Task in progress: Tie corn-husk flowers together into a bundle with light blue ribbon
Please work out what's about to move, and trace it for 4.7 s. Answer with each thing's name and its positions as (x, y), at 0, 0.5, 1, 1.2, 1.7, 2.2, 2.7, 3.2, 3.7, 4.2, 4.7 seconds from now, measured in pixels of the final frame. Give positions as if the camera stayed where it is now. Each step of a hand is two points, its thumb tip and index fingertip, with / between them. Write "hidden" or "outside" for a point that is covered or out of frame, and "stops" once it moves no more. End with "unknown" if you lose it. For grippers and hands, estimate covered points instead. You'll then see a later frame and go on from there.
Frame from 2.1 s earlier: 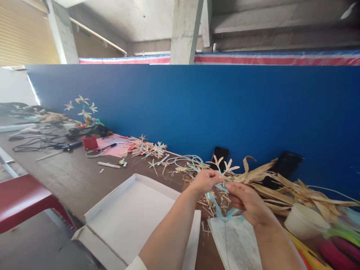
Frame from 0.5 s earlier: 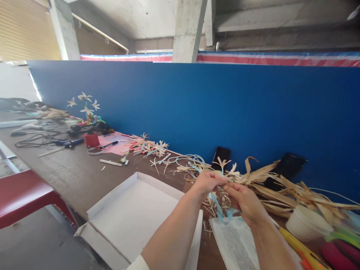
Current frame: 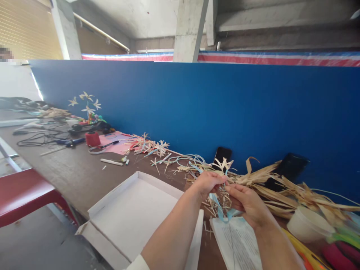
corn-husk flower sprig: (224, 170) (225, 170) (225, 170) (226, 170) (236, 170) (237, 171) (237, 171) (236, 169) (239, 170) (241, 169) (238, 168)
left hand: (230, 176)/(227, 184) (228, 178)/(226, 185) (228, 177)/(226, 185) (229, 177)/(227, 185) (228, 176)/(226, 178) (235, 183)/(231, 181) (232, 180)/(230, 182) (231, 179)/(228, 180) (232, 178)/(231, 178) (233, 179)/(235, 177) (230, 177)/(230, 179)
right hand: (225, 186)/(226, 191) (224, 187)/(224, 192) (227, 188)/(225, 191) (227, 187)/(226, 191) (230, 181)/(232, 185) (233, 183)/(230, 183) (232, 183)/(230, 184) (232, 183)/(229, 183) (233, 182)/(230, 181) (236, 182)/(233, 181) (232, 181)/(231, 182)

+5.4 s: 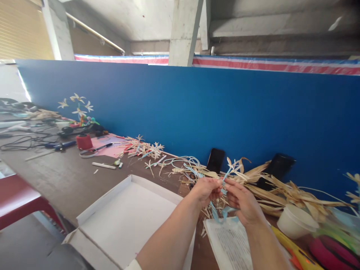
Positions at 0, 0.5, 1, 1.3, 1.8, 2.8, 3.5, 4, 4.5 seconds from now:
corn-husk flower sprig: (229, 171) (232, 173) (235, 176) (234, 176) (231, 173) (230, 172) (248, 173) (274, 178) (232, 178)
light blue ribbon: (214, 212) (215, 212) (220, 220) (219, 220) (219, 223) (222, 223) (217, 176) (201, 177) (182, 178)
left hand: (225, 180)/(221, 185) (227, 181)/(222, 186) (227, 184)/(223, 189) (226, 185)/(223, 189) (225, 182)/(224, 186) (227, 191)/(221, 187) (190, 160)/(198, 160) (171, 162)/(170, 161) (225, 184)/(227, 191)
right hand: (225, 184)/(223, 179) (227, 180)/(224, 178) (227, 183)/(225, 181) (227, 184)/(228, 184) (226, 181)/(226, 181) (227, 178)/(228, 181) (243, 177)/(245, 180) (260, 182)/(264, 186) (229, 189)/(229, 191)

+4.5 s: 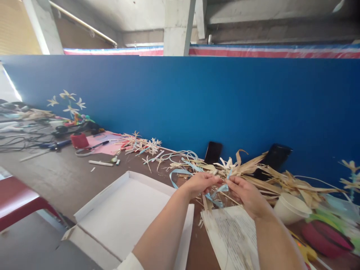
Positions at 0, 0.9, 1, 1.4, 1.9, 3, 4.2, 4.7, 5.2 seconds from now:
corn-husk flower sprig: (228, 170) (224, 176) (223, 176) (223, 175) (222, 175) (219, 173) (225, 172) stops
left hand: (221, 176)/(223, 183) (221, 190)/(217, 190) (220, 190)/(216, 190) (220, 189)/(218, 190) (217, 190)/(217, 190) (216, 187)/(215, 188) (221, 187)/(218, 185) stops
right hand: (225, 181)/(225, 182) (220, 185)/(227, 192) (220, 185)/(226, 191) (220, 184)/(226, 191) (219, 184)/(225, 191) (219, 183)/(220, 187) (222, 180)/(223, 185) (223, 179)/(221, 181) (220, 179)/(220, 181)

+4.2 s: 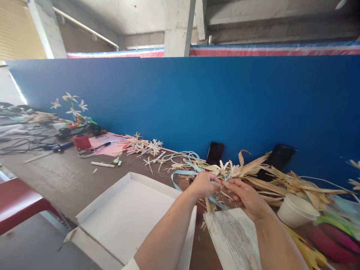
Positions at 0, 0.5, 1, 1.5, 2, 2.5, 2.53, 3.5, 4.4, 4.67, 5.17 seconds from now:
right hand: (225, 181)/(226, 186) (225, 180)/(224, 182) (223, 180)/(223, 183) (223, 179)/(221, 179) (222, 181)/(223, 185) (221, 182)/(222, 185) (221, 181)/(222, 185) (222, 181)/(220, 181) stops

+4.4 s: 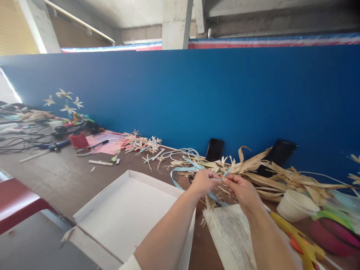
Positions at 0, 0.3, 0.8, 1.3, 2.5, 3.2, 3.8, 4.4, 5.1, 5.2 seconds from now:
yellow hot glue gun: (301, 243) (301, 243) (301, 243) (301, 243) hidden hidden (308, 240) (307, 213) (267, 205) (263, 202)
right hand: (222, 177)/(223, 180) (223, 177)/(224, 180) (223, 177)/(222, 178) (223, 176)/(222, 175) (241, 165)/(242, 161) unknown

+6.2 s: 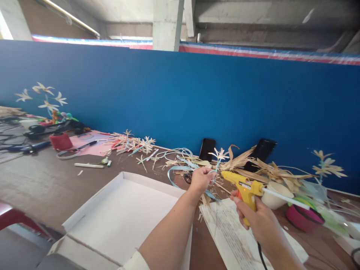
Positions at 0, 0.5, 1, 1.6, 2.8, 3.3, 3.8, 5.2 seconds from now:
right hand: (234, 195)/(233, 193) (233, 194)/(233, 194) (233, 194)/(233, 194) (233, 195)/(233, 194) (234, 194)/(235, 195) (233, 196)/(233, 196) (233, 194)/(234, 196) (234, 194)/(236, 201)

